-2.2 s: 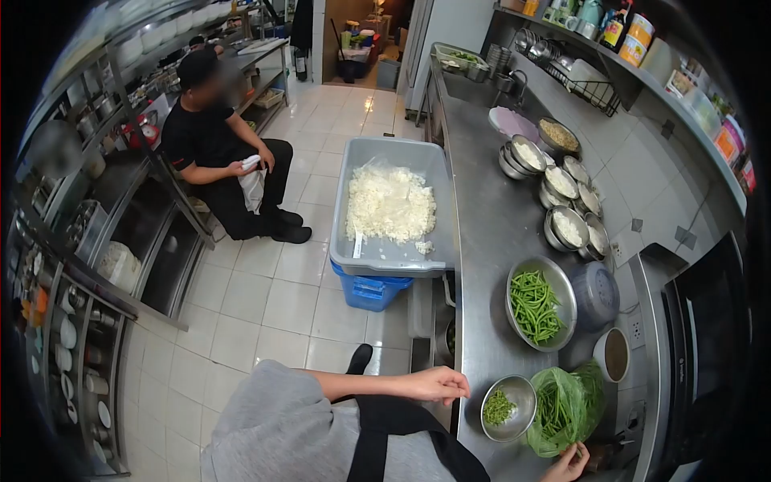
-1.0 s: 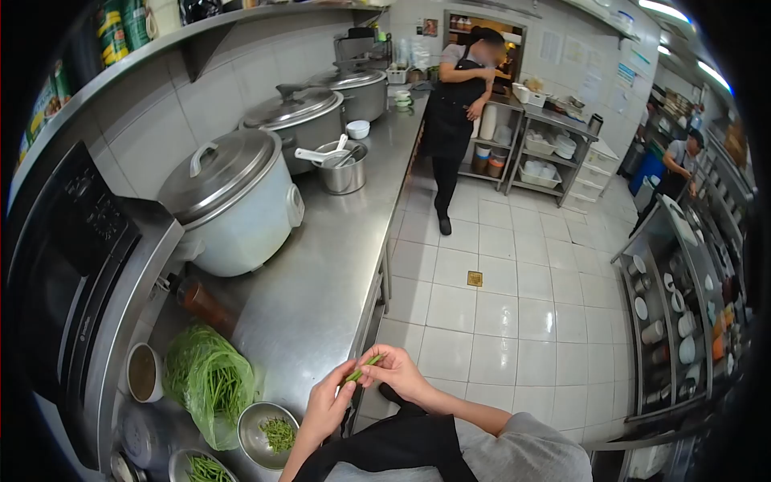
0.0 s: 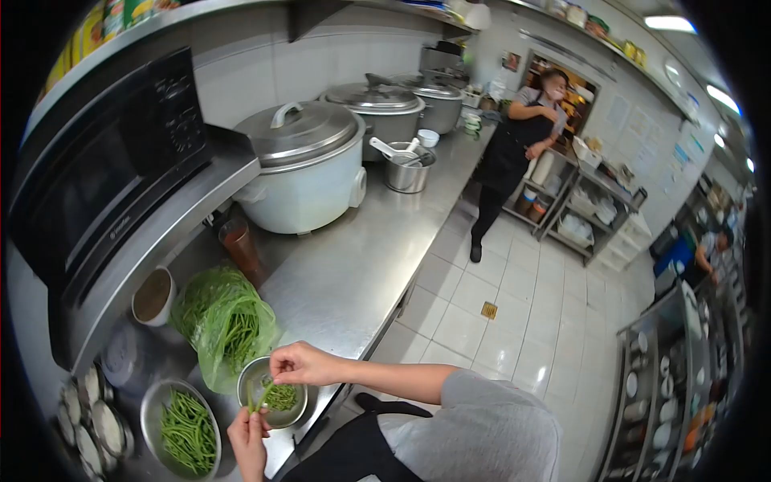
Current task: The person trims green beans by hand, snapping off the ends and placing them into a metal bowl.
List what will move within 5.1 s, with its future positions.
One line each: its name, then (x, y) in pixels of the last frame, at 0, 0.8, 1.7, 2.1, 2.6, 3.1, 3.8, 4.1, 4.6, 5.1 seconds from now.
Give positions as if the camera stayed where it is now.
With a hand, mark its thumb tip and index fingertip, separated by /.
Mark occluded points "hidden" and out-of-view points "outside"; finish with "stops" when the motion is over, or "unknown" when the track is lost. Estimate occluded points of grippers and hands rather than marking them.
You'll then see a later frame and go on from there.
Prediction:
small bunch of green beans: (258, 399) (262, 419) (252, 418) (222, 441) (225, 395) (229, 377) (231, 435) hidden hidden hidden
left hand: (255, 408)/(266, 411) (264, 432)/(277, 426) (253, 430)/(267, 428) (214, 438)/(217, 432) (221, 395)/(224, 385) (235, 369)/(235, 363) (227, 427)/(222, 426) (192, 468)/(166, 469) outside (185, 446)/(171, 440)
right hand: (276, 378)/(280, 374) (266, 385)/(262, 386) (234, 370)/(233, 370) (244, 425)/(241, 427) (250, 381)/(250, 382) (253, 373)/(250, 375) (240, 393)/(247, 401) (196, 402)/(197, 400) (186, 399)/(185, 399) (170, 431)/(166, 432)

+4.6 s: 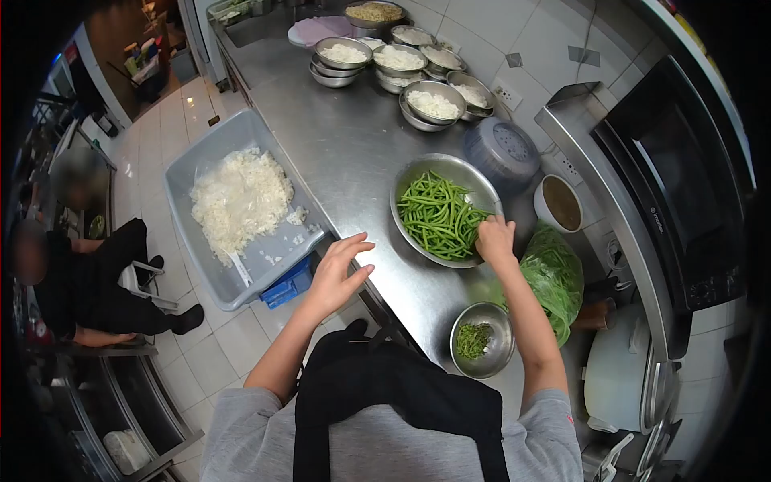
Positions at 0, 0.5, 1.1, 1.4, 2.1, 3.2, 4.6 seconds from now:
left hand: (372, 266)/(370, 244) (481, 250)/(490, 236) (485, 233)/(496, 211) (422, 297)/(410, 252) outside/(330, 477) outside outside
right hand: (486, 234)/(484, 231) (508, 246)/(509, 242) (537, 315)/(531, 320) (496, 349)/(498, 350) outside unknown

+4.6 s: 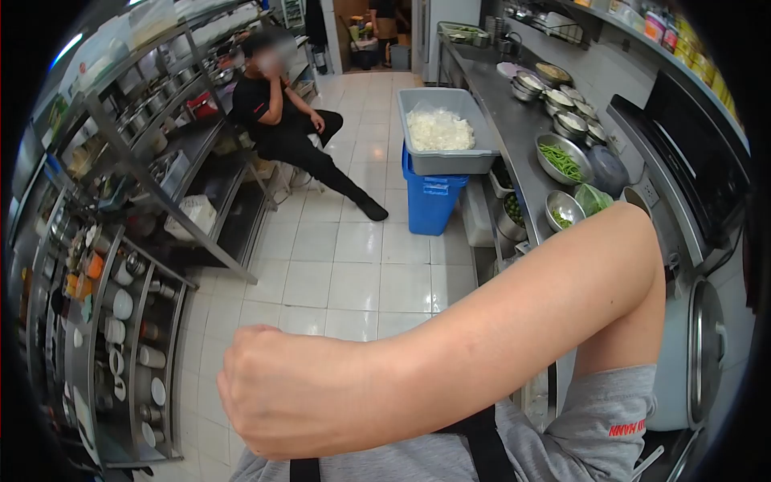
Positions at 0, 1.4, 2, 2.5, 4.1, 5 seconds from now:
left hand: (312, 339)/(314, 342) (323, 356)/(322, 354) (323, 372)/(322, 373) (325, 371)/(325, 370) (345, 280)/(363, 281) (311, 340)/(313, 343)
right hand: (297, 398)/(297, 382) (387, 257)/(390, 282) (360, 335)/(372, 331) (326, 368)/(334, 374) (425, 336)/(430, 330) (436, 310)/(437, 310)

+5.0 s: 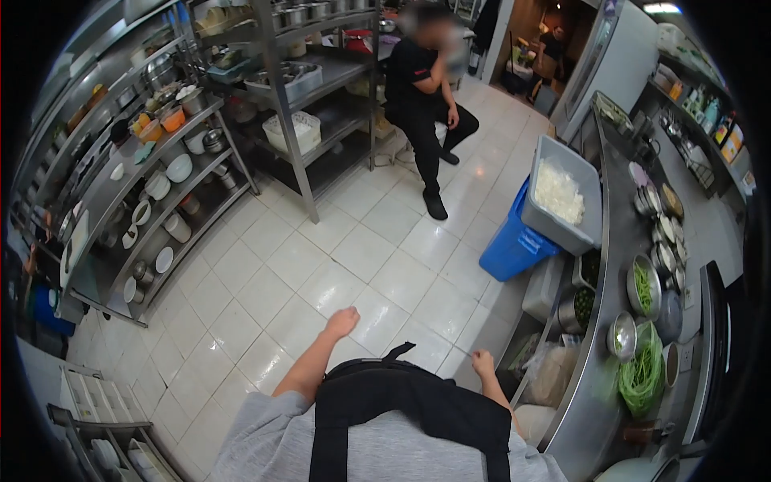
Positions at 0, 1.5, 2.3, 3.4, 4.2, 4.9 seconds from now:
left hand: (353, 313)/(351, 316) (348, 342)/(344, 343) (397, 323)/(389, 324) (514, 315)/(506, 316) (617, 276)/(614, 277) (660, 317)/(663, 320)
right hand: (472, 351)/(472, 351) (451, 383)/(454, 387) (454, 429)/(455, 428) (606, 376)/(605, 373) (646, 370)/(644, 374) (652, 357)/(651, 360)

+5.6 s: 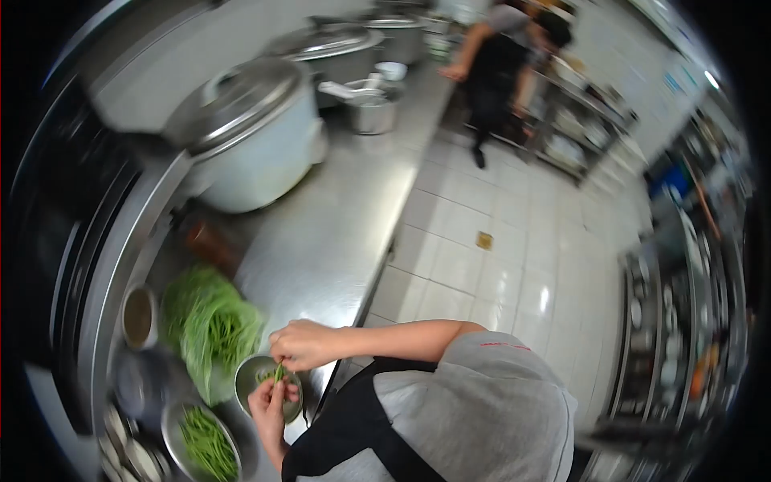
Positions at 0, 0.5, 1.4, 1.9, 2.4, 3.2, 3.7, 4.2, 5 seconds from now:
small bunch of green beans: (278, 374) (270, 369) (250, 401) (261, 402) (247, 390) (229, 437) (245, 444) (253, 454) (264, 455)
left hand: (281, 377)/(289, 376) (276, 373)/(285, 375) (237, 403)/(246, 403) (259, 404)/(268, 406) (251, 397)/(262, 397) (220, 435)/(223, 428) (237, 441)/(238, 432) (247, 459)/(247, 452) (260, 463)/(261, 453)
right hand: (289, 359)/(288, 356) (279, 357)/(280, 354) (268, 393)/(268, 382) (269, 396)/(271, 392) (251, 382)/(253, 379) (244, 428)/(235, 428) (248, 433)/(249, 429) (266, 435)/(266, 435) (273, 420)/(274, 420)

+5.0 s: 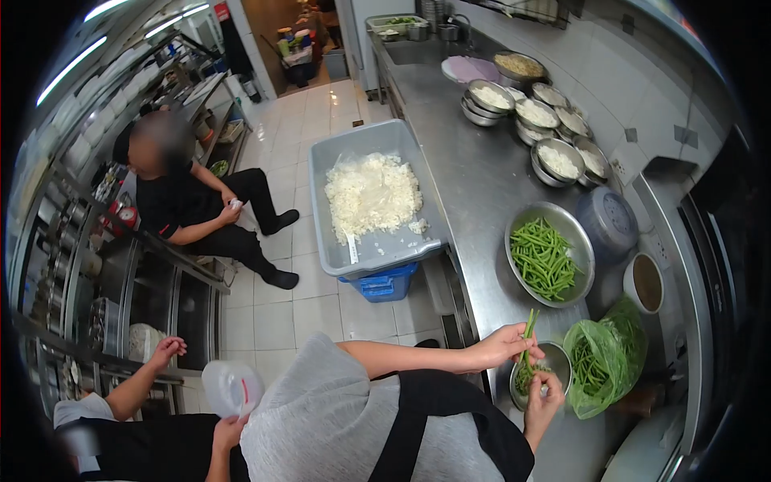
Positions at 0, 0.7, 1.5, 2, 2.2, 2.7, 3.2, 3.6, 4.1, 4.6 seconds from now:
single green bean: hidden hidden hidden (563, 358) (551, 357) (554, 355) (556, 357) (559, 359) (570, 364) (561, 299)
left hand: (533, 338)/(535, 345) (556, 265)/(564, 234) (563, 353)/(568, 354) (556, 358)/(555, 356) (544, 357)/(544, 354) (555, 355)/(553, 352) (563, 333)/(560, 333) (567, 332)/(563, 332) (564, 333)/(561, 336) (542, 270)/(542, 273)
right hand: (536, 375)/(535, 374) (578, 394)/(576, 397) (557, 363)/(559, 365) (567, 363)/(568, 360) (556, 362)/(557, 360) (553, 361)/(550, 356) (557, 378)/(554, 378) (561, 382)/(557, 381) (582, 388)/(580, 384) (610, 415)/(601, 417)

